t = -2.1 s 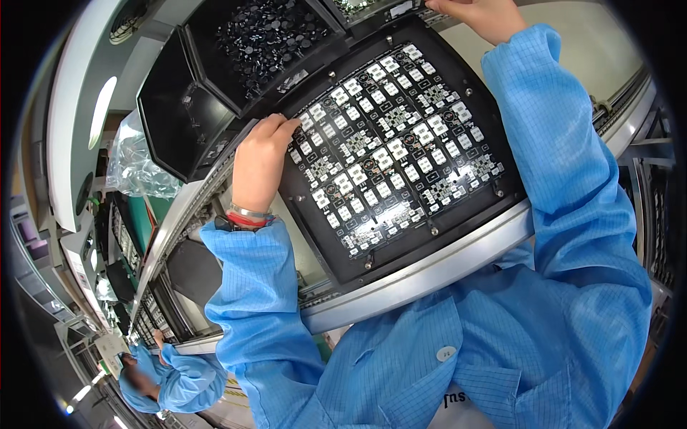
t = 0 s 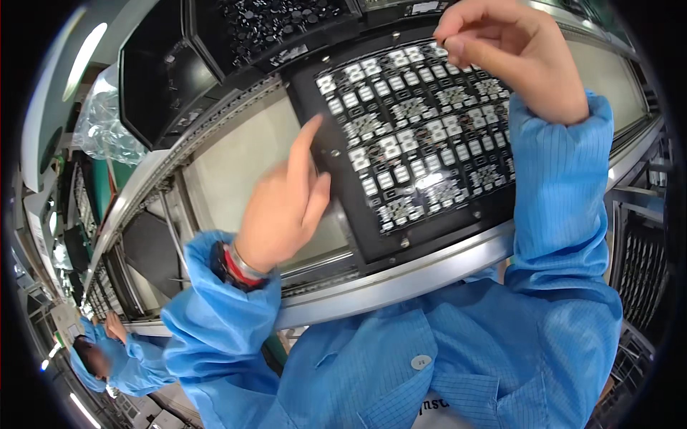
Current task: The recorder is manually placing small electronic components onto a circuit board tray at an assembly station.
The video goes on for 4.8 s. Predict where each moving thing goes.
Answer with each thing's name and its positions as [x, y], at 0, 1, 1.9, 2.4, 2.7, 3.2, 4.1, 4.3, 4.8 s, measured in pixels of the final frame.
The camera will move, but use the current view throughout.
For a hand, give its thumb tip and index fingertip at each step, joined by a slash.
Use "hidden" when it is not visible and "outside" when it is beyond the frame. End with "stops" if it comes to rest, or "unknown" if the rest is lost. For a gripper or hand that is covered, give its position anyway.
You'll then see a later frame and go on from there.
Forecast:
small metallic component: [441, 43] [383, 143] hidden hidden hidden hidden hidden hidden hidden
small metallic component: hidden hidden hidden hidden hidden [395, 46] [389, 61] [389, 64] hidden
left hand: [313, 177]/[305, 122] [298, 5]/outside [357, 153]/[369, 136] [368, 150]/[387, 136] [366, 152]/[396, 136] [319, 19]/outside [335, 5]/outside outside [372, 86]/[374, 69]
right hand: [452, 53]/[440, 33] [403, 125]/[378, 103] outside outside outside [406, 50]/[400, 25] [396, 60]/[395, 50] [396, 63]/[393, 52] [404, 42]/[396, 25]

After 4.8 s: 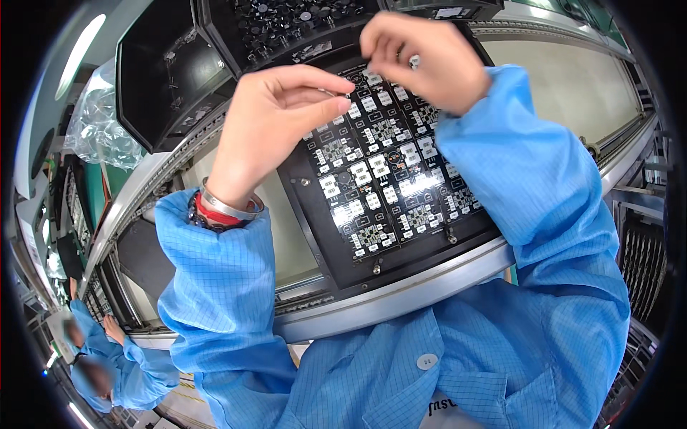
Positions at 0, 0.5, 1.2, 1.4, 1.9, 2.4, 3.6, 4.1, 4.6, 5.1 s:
black carrier tray loaded with a circuit board: [384, 150] [384, 150] [384, 150] [384, 150] [384, 150] [394, 146] stops
small round black component: [350, 95] [353, 75] [354, 77] [353, 77] [347, 81] [341, 85] [341, 85] hidden hidden hidden
small round black component: hidden hidden hidden hidden hidden hidden hidden outside [374, 150] [379, 157]
left hand: [346, 105]/[348, 87] [344, 86]/[351, 65] [344, 82]/[355, 69] [345, 83]/[357, 68] [326, 98]/[349, 71] [281, 191]/[249, 146] [304, 15]/[309, 11] outside [360, 160]/[370, 140] [365, 161]/[381, 140]
right hand: [381, 58]/[373, 40] outside outside outside outside outside [434, 139]/[407, 119] outside outside outside

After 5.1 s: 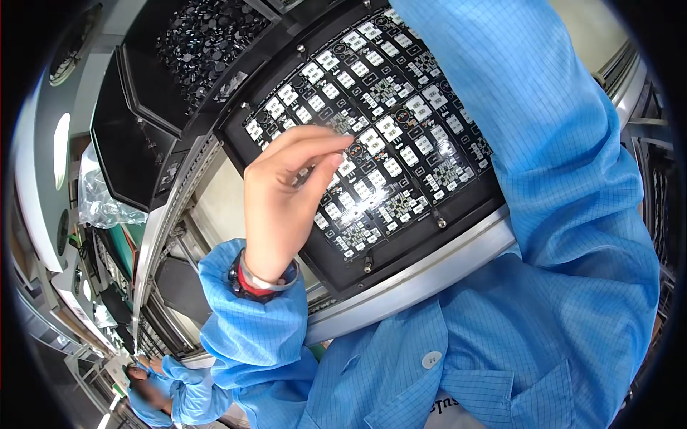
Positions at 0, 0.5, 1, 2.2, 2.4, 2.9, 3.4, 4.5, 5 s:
small round black component: hidden hidden hidden hidden hidden [280, 10] [269, 35] [317, 65] [324, 63]
left hand: [337, 157]/[345, 132] [343, 156]/[354, 123] [338, 163]/[365, 126] [278, 47]/[297, 28] [237, 16]/outside [265, 14]/[263, 4] [266, 50]/[262, 26] [316, 74]/[322, 54] [310, 74]/[317, 58]
right hand: outside outside outside [353, 40]/[348, 35] [348, 40]/[344, 38] [354, 44]/[349, 39] outside outside outside

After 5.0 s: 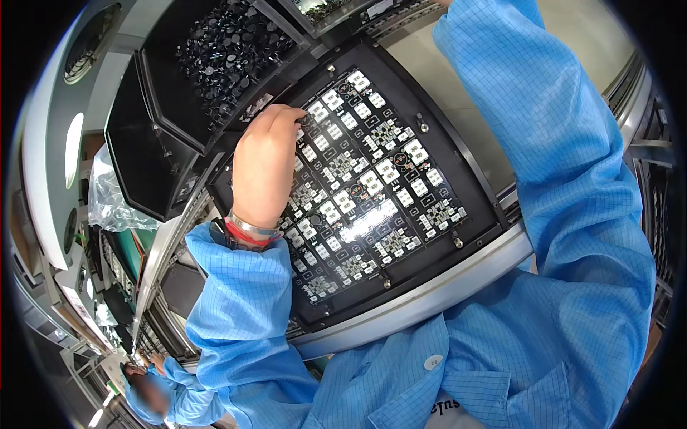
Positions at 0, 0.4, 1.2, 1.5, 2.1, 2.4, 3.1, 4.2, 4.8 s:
small round black component: hidden hidden hidden hidden hidden hidden [299, 59] [350, 195] [352, 195]
left hand: [291, 131]/[297, 115] [294, 134]/[307, 113] [311, 98]/[318, 82] [282, 16]/[285, 7] [285, 28]/[275, 24] [299, 20]/[286, 18] [282, 77]/[291, 50] [339, 203]/[348, 187] [290, 165]/[316, 95]
right hand: outside outside [365, 171]/[355, 163] [385, 175]/[374, 167] outside outside outside outside [347, 93]/[336, 93]

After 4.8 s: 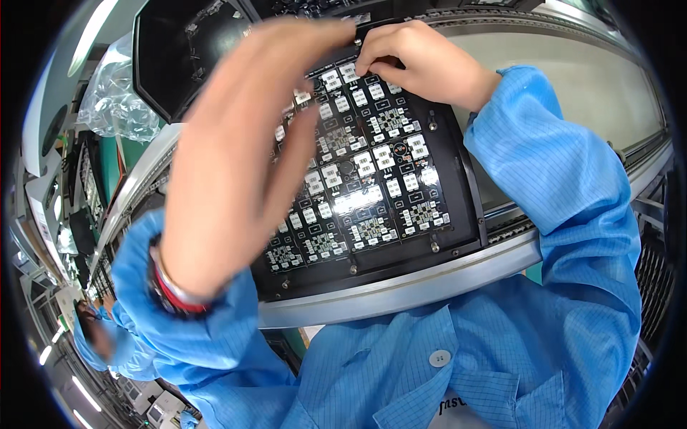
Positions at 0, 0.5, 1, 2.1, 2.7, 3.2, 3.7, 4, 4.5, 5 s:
small round black component: hidden hidden hidden [340, 69] [346, 66] [348, 67] [365, 52] hidden hidden hidden
left hand: [286, 107]/[344, 35] outside outside [329, 77]/[333, 64] [334, 72]/[336, 62] [337, 74]/[346, 66] outside outside outside [300, 159]/[304, 140]
right hand: [368, 69]/[357, 66] [365, 69]/[351, 59] outside outside outside outside outside outside [483, 1]/outside [407, 151]/[369, 134]

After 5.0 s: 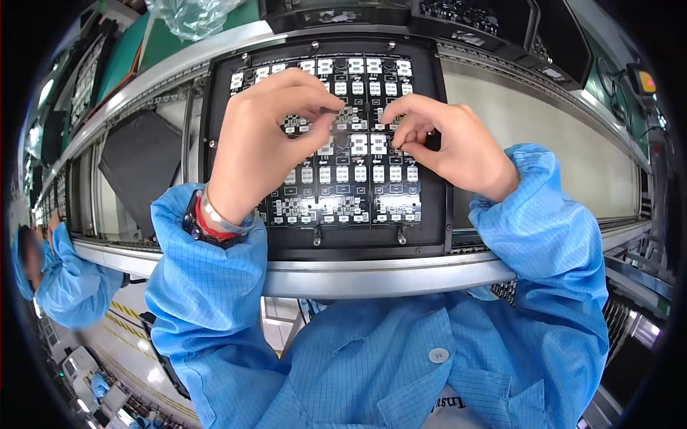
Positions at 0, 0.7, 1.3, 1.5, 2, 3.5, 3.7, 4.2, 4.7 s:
empty black carrier tray: hidden hidden hidden hidden [186, 394] [598, 410] hidden [601, 189] [585, 162]
small round black component: [334, 112] [352, 120] [390, 139] hidden hidden hidden hidden hidden hidden
left hand: [326, 118]/[338, 103] [341, 130]/[357, 116] [375, 145]/[399, 118] [374, 145]/[400, 117] [383, 158]/[420, 128] [573, 390]/[619, 385] unknown
right hand: [406, 150]/[384, 123] [405, 149]/[368, 111] [471, 112]/[466, 80] [472, 114]/[467, 81] [463, 118]/[458, 96] [579, 302]/[560, 271] [628, 260]/[611, 236] [610, 171]/[596, 168] [603, 149]/[590, 147]

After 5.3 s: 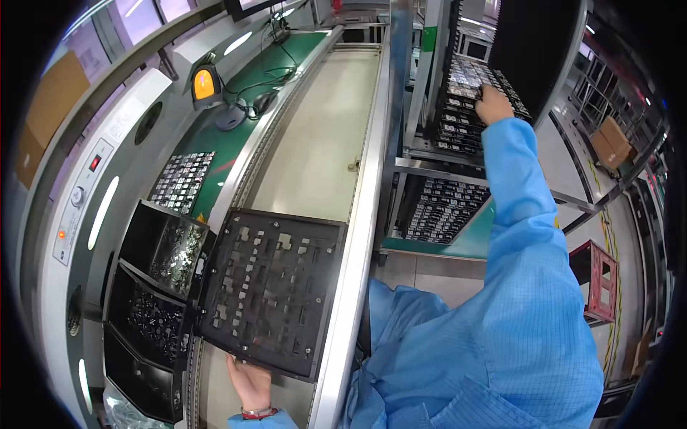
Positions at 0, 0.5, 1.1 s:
black and white circuit board panel: [478, 80] [488, 171] [226, 158]
left hand: [226, 351]/[240, 335] [230, 363]/[242, 356] [261, 395]/[265, 376]
right hand: [481, 101]/[482, 82] [532, 211]/[516, 181] [255, 168]/[226, 167]

